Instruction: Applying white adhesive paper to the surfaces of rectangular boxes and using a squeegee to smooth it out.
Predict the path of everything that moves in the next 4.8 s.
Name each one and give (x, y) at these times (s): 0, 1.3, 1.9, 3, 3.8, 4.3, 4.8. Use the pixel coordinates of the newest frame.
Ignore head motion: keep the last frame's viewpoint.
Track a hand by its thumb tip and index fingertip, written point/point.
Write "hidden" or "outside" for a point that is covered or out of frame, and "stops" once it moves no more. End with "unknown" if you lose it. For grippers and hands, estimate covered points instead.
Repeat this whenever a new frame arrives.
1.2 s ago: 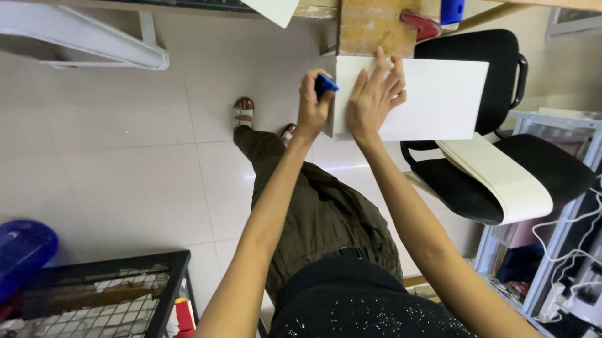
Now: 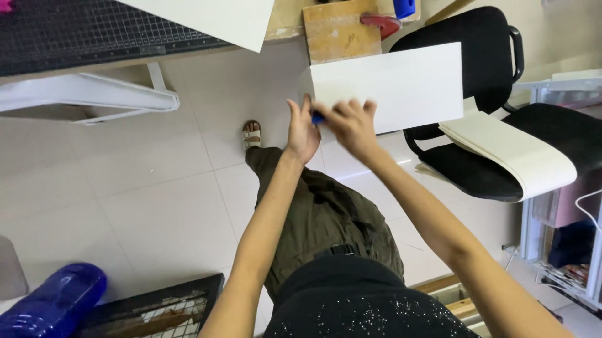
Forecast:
blue squeegee: (318, 117) (416, 101) (351, 128) (332, 80) (388, 119) (378, 122) (380, 125)
box covered in white adhesive paper: (388, 91) (403, 88) (395, 90) (360, 94) (368, 98) stops
left hand: (285, 95)/(306, 87) (347, 73)/(351, 80) (325, 95)/(326, 63) (319, 100)/(312, 87) (325, 104)/(317, 89) (328, 101)/(321, 88) (327, 96)/(321, 88)
right hand: (326, 108)/(317, 93) (401, 111)/(421, 104) (352, 125)/(371, 124) (339, 89)/(341, 67) (376, 124)/(380, 113) (383, 130)/(390, 110) (386, 143)/(393, 113)

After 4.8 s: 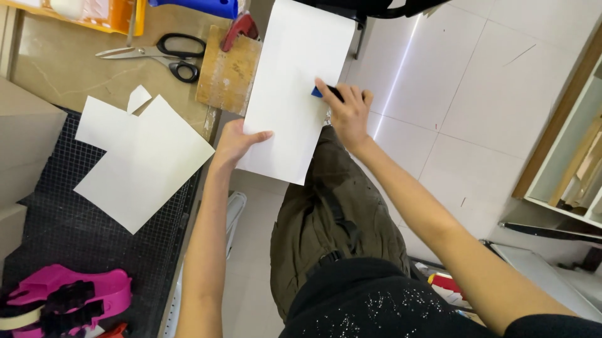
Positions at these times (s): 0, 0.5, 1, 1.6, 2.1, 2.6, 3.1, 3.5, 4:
blue squeegee: (326, 92) (319, 105) (315, 112) (345, 49) (277, 122) (288, 43) (288, 131) (319, 79) (300, 67)
box covered in white adhesive paper: (295, 92) (298, 91) (296, 88) (295, 90) (287, 118) (281, 126) (284, 121) (284, 120) (275, 121)
left hand: (272, 134)/(266, 128) (276, 133)/(268, 129) (283, 135)/(268, 132) (277, 136)/(267, 129) (268, 166)/(257, 162) (263, 169)/(255, 164) (259, 165)/(257, 159) (259, 164)/(260, 154) (262, 165)/(255, 161)
right hand: (348, 93)/(322, 77) (337, 101)/(317, 87) (323, 114)/(313, 107) (339, 63)/(347, 47) (287, 112)/(276, 103) (289, 56)/(275, 34) (294, 122)/(284, 112) (317, 72)/(305, 70) (303, 55)/(287, 66)

